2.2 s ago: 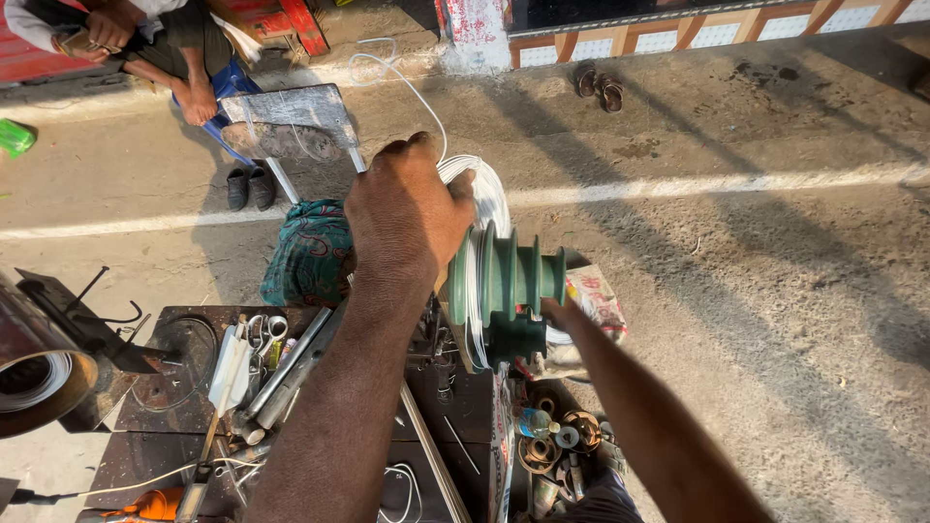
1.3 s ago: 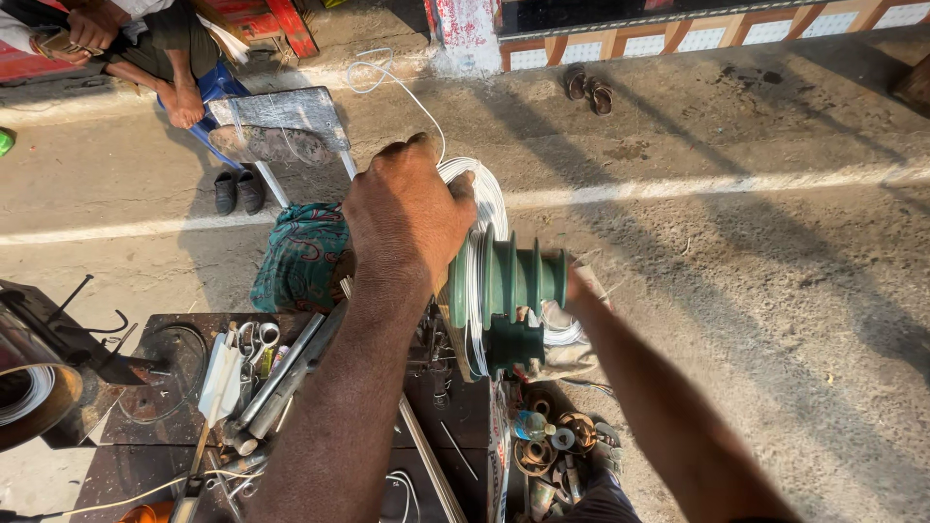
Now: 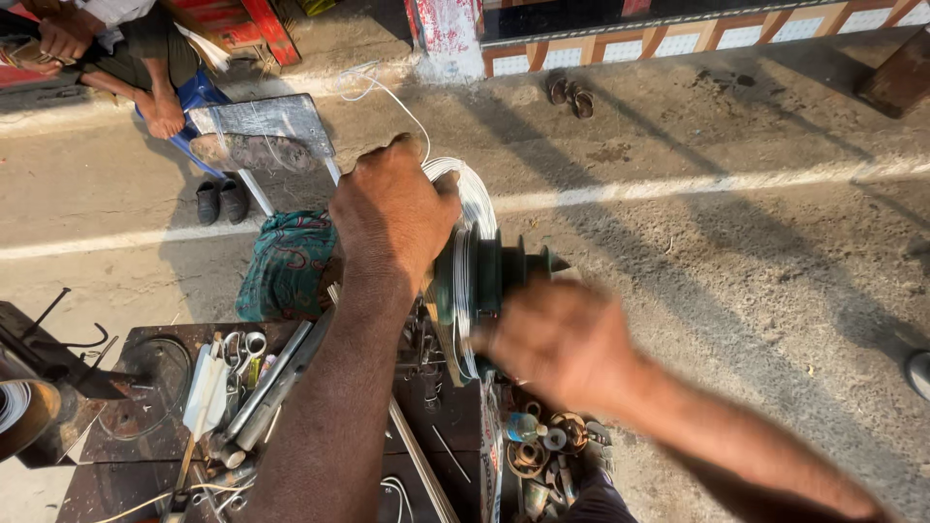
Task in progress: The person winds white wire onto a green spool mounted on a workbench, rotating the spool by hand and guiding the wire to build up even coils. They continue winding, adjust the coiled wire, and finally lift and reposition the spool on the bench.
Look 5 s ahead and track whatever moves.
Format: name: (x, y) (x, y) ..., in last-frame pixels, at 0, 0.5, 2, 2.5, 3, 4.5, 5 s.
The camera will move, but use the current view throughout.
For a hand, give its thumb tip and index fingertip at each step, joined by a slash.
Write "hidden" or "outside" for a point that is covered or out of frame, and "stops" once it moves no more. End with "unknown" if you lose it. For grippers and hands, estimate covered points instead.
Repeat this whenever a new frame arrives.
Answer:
coiled white wire: (464, 269) (461, 273) (455, 273) (453, 273) stops
left hand: (454, 179)/(413, 165) (450, 183)/(412, 170) (440, 188)/(407, 137) (442, 181)/(407, 134) (437, 185)/(400, 131) (431, 182)/(402, 137) (430, 179)/(397, 135)
right hand: (491, 326)/(490, 318) (493, 361)/(496, 370) (492, 246)/(482, 248) (487, 399)/(486, 390) (487, 263)/(488, 255) (481, 220)/(493, 221) (470, 431)/(482, 433)

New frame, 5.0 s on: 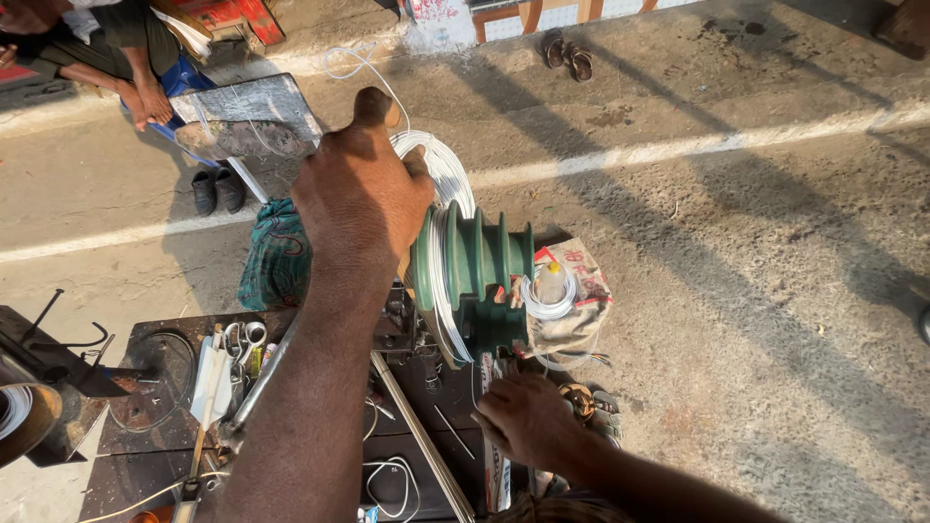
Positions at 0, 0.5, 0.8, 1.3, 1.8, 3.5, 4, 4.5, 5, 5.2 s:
green stepped spool: (474, 273) (470, 275) (475, 274) (470, 277) (471, 275) (468, 278) (455, 263) (468, 278) (458, 270) (470, 275)
right hand: (472, 410)/(484, 411) (490, 213)/(492, 213) (471, 398)/(490, 404) (470, 211)/(475, 203) (470, 434)/(488, 431) (481, 285)/(476, 277) (453, 307)/(465, 304) (482, 304)/(489, 308) (452, 310)/(466, 300) (449, 188)/(468, 196)

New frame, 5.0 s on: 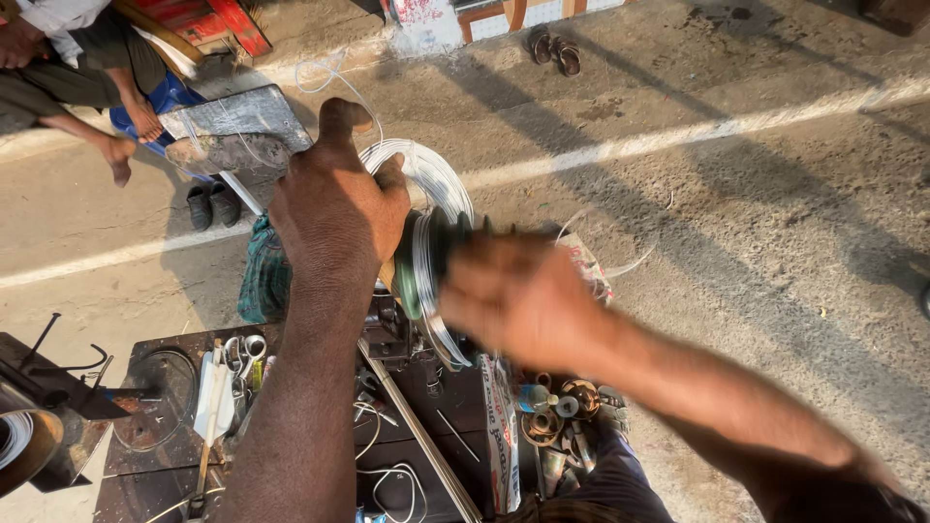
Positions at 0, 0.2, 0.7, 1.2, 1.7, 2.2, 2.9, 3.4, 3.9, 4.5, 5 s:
right hand: (446, 313)/(460, 303) (438, 192)/(458, 199) (473, 383)/(489, 383) (458, 198)/(472, 189) (490, 366)/(498, 369) (461, 321)/(460, 322) (452, 195)/(464, 197) (477, 398)/(490, 405) (489, 247)/(480, 249) (440, 253)/(460, 244) (479, 346)/(487, 355)

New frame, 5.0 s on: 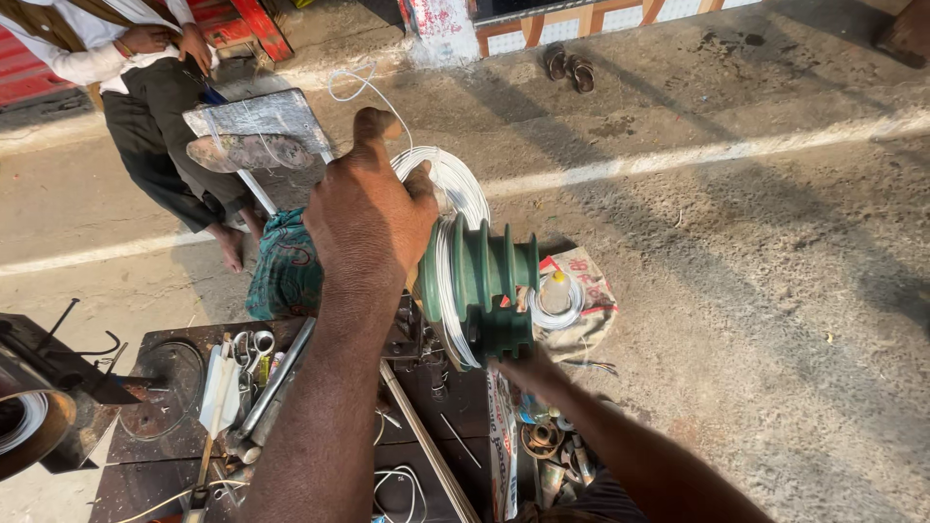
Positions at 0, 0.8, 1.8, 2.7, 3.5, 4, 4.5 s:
right hand: (484, 353)/(492, 363) (495, 290)/(488, 271) (493, 299)/(488, 295) (500, 278)/(490, 276) (472, 213)/(480, 218) (478, 408)/(491, 415) (522, 215)/(501, 227)

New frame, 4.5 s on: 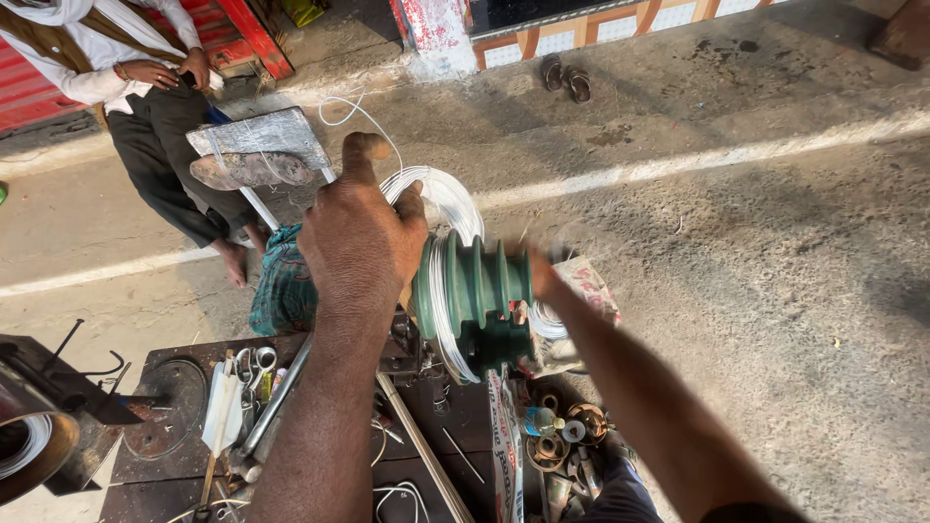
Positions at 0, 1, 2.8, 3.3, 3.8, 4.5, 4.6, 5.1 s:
right hand: (521, 226)/(500, 238) (488, 293)/(487, 297) (492, 201)/(496, 214) (473, 451)/(490, 446) (489, 251)/(479, 246) (450, 256)/(482, 239) (455, 206)/(484, 208) (475, 402)/(489, 413)

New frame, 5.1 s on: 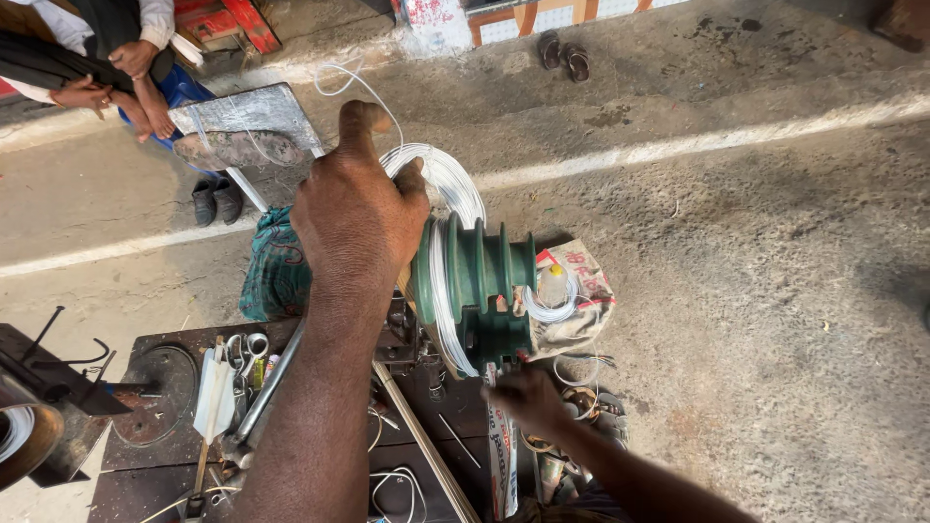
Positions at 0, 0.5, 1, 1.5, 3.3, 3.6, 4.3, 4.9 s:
green stepped spool: (474, 288) (469, 281) (471, 288) (446, 292) (490, 278) stops
coiled white wire: (439, 264) (437, 263) (433, 265) (385, 267) (458, 258) (464, 257) (461, 254) (453, 257)
left hand: (410, 170)/(374, 120) (413, 169)/(372, 114) (407, 173)/(367, 129) (357, 174)/(336, 150) (433, 155)/(401, 136) (434, 156)/(403, 135) (429, 155)/(399, 135) (428, 160)/(393, 137)
right hand: (471, 388)/(485, 399) (486, 329)/(494, 338) (499, 254)/(499, 257) (484, 337)/(481, 338) (507, 193)/(521, 193) (515, 312)/(511, 305) (511, 304)/(512, 297) (504, 181)/(512, 187)

